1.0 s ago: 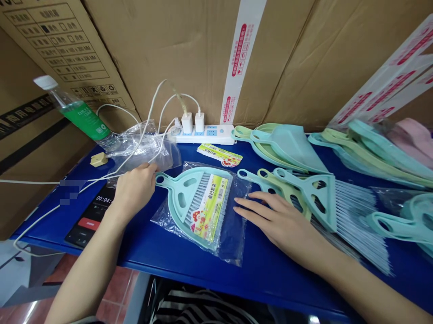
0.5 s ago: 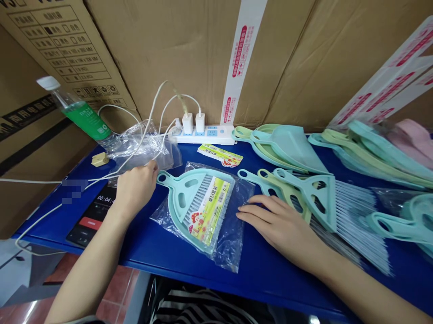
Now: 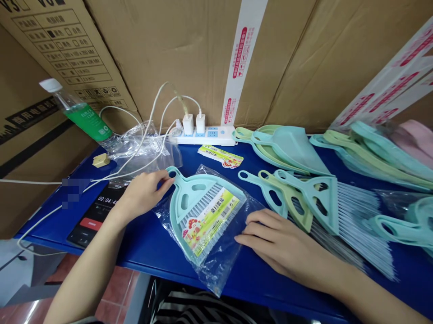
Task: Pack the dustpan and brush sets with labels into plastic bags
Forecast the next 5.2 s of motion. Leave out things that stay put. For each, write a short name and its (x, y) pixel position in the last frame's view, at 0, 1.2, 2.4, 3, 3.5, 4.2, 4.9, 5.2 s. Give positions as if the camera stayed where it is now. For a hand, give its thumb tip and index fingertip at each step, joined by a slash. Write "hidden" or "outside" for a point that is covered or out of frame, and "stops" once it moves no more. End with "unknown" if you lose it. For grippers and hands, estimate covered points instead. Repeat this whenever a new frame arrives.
mint dustpan and brush set in clear labeled bag: (202, 214) (213, 210) (222, 196) stops
left hand: (173, 179)/(167, 189) (186, 186)/(195, 179) (201, 221)/(211, 227) (200, 216)/(207, 222) (198, 216)/(196, 226) (180, 216)/(189, 225) (177, 221)/(196, 223) (180, 222)/(184, 231)
right hand: (249, 235)/(234, 241) (256, 212)/(243, 211) (260, 210)/(246, 206) (254, 223)/(247, 225) (255, 222)/(251, 227) (265, 222)/(258, 235) (269, 228)/(252, 229) (269, 227)/(255, 230)

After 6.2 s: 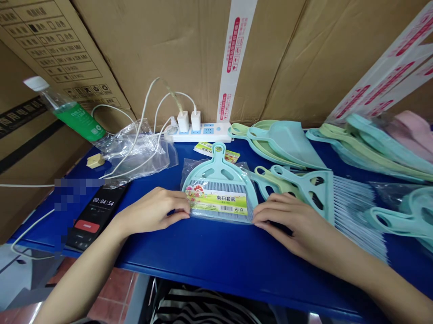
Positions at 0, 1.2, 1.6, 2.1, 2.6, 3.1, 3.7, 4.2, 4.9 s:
left hand: (189, 213)/(187, 222) (192, 201)/(192, 208) (190, 204)/(184, 211) (182, 201)/(185, 197) (186, 200)/(200, 205) (191, 202)/(217, 203) (197, 204)/(212, 203) (198, 205)/(211, 201) (194, 204)/(211, 201)
right hand: (258, 217)/(256, 229) (250, 207)/(248, 198) (250, 208)/(250, 200) (251, 208)/(248, 200) (251, 205)/(250, 198) (252, 201)/(254, 196) (230, 214)/(215, 202) (232, 216)/(214, 204) (234, 214)/(217, 201)

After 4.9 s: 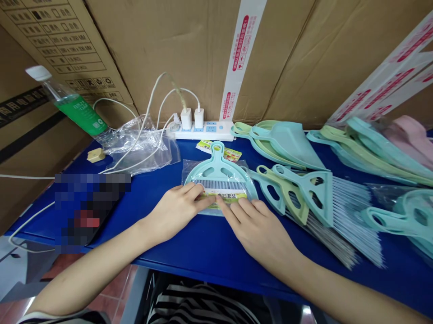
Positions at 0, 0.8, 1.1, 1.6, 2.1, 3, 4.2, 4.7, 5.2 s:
left hand: (197, 200)/(213, 198) (196, 199)/(203, 202) (195, 198)/(214, 196) (196, 200)/(212, 196) stops
right hand: (236, 210)/(219, 198) (232, 212)/(217, 203) (233, 211)/(217, 200) (236, 208)/(221, 198) (238, 206)/(223, 199) (247, 202)/(235, 199) (263, 201)/(249, 205) (266, 199)/(250, 204) (265, 198)/(257, 205)

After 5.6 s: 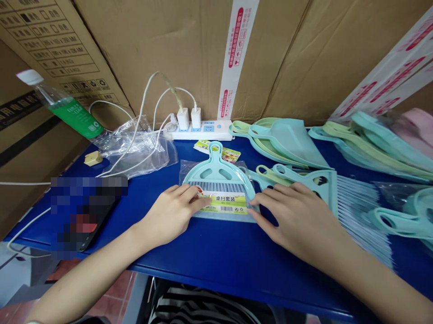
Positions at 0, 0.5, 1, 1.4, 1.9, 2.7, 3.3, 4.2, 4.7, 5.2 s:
left hand: (187, 203)/(208, 200) (186, 200)/(205, 200) (179, 195)/(196, 201) (175, 193)/(193, 200) (176, 203)/(193, 202) (185, 195)/(182, 200) (195, 201)/(192, 201) (199, 205)/(201, 202) (185, 197)/(177, 206) (184, 195)/(174, 207)
right hand: (253, 201)/(257, 209) (253, 198)/(256, 209) (254, 198)/(257, 211) (255, 198)/(258, 211) (255, 197)/(257, 210) (253, 197)/(257, 210) (247, 201)/(247, 209) (236, 210)/(227, 202) (246, 203)/(242, 208) (253, 197)/(254, 207)

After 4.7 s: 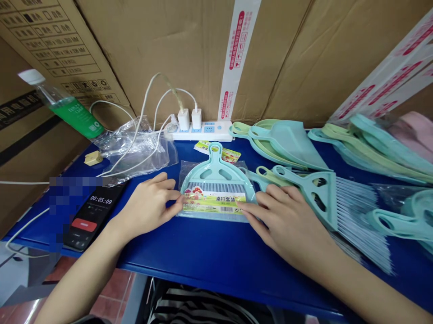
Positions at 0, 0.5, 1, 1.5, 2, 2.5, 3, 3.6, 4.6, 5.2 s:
left hand: (185, 197)/(177, 206) (185, 195)/(174, 207) (193, 199)/(184, 204) (206, 217)/(206, 215) (206, 213)/(203, 214) (201, 211)/(198, 212) (196, 208)/(195, 210) (193, 206)/(192, 210) (198, 211)/(212, 201) (198, 208)/(207, 203)
right hand: (246, 204)/(242, 209) (253, 197)/(254, 208) (249, 199)/(250, 207) (228, 224)/(219, 209) (228, 217)/(220, 208) (244, 206)/(239, 211) (248, 201)/(251, 212) (247, 203)/(251, 212) (225, 224)/(217, 200) (227, 217)/(223, 202)

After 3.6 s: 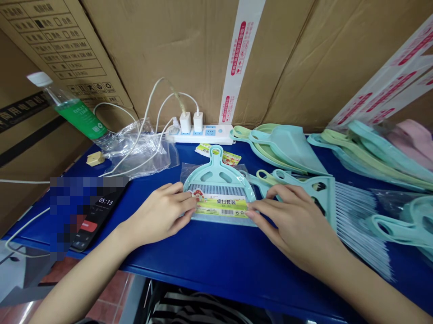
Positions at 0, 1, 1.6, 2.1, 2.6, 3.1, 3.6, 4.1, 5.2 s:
left hand: (194, 208)/(192, 212) (199, 213)/(212, 204) (198, 210)/(207, 205) (192, 208)/(201, 206) (185, 206)/(198, 205) (183, 203)/(190, 204) (191, 208)/(193, 206) (206, 221)/(213, 205) (205, 218)/(215, 205)
right hand: (248, 205)/(251, 215) (225, 227)/(218, 202) (227, 220)/(224, 204) (235, 213)/(234, 209) (247, 206)/(246, 211) (252, 204)/(254, 214) (242, 212)/(241, 214) (239, 223)/(221, 211) (228, 218)/(217, 206)

